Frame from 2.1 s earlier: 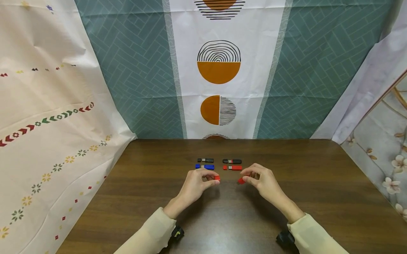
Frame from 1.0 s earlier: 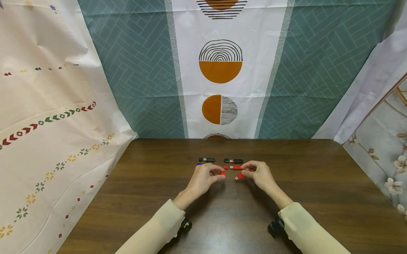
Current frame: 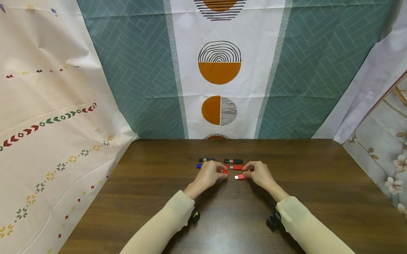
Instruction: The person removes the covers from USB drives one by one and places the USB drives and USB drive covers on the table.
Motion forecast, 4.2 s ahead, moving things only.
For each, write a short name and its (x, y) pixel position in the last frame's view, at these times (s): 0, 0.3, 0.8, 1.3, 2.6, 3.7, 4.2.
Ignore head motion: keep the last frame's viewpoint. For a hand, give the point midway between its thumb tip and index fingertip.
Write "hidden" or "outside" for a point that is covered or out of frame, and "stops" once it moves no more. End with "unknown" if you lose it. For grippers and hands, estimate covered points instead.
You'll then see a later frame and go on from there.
left hand: (225, 174) (225, 174) (227, 176) (228, 176) (214, 170) (194, 181) (192, 182)
right hand: (241, 173) (240, 172) (239, 172) (238, 172) (230, 171) (210, 181) (203, 184)

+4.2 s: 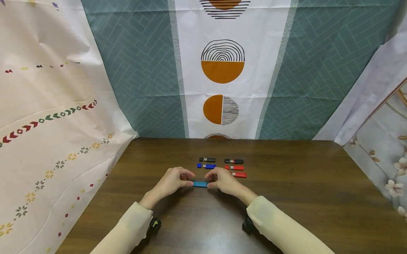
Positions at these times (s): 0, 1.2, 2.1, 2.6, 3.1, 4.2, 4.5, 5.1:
light blue USB drive: (202, 184) (204, 181) (224, 176) (234, 179) (239, 180) (240, 180) (240, 181) (243, 175)
light blue USB drive cap: (195, 184) (197, 180) (217, 177) (227, 178) (231, 180) (232, 180) (232, 180) (223, 174)
left hand: (193, 181) (195, 180) (215, 176) (226, 180) (231, 181) (231, 182) (232, 182) (222, 176)
right hand: (204, 183) (204, 183) (224, 179) (235, 181) (239, 182) (240, 182) (240, 183) (245, 178)

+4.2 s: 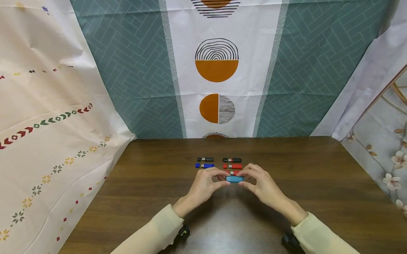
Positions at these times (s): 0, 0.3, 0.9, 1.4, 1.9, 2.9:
light blue USB drive: (237, 179) (237, 179) (240, 174) (227, 170) (215, 169) (206, 173)
light blue USB drive cap: (228, 179) (229, 179) (220, 173) (205, 170) (198, 171) (195, 172)
left hand: (228, 181) (229, 181) (219, 176) (205, 172) (197, 173) (195, 174)
right hand: (236, 181) (237, 182) (241, 176) (227, 172) (215, 171) (207, 175)

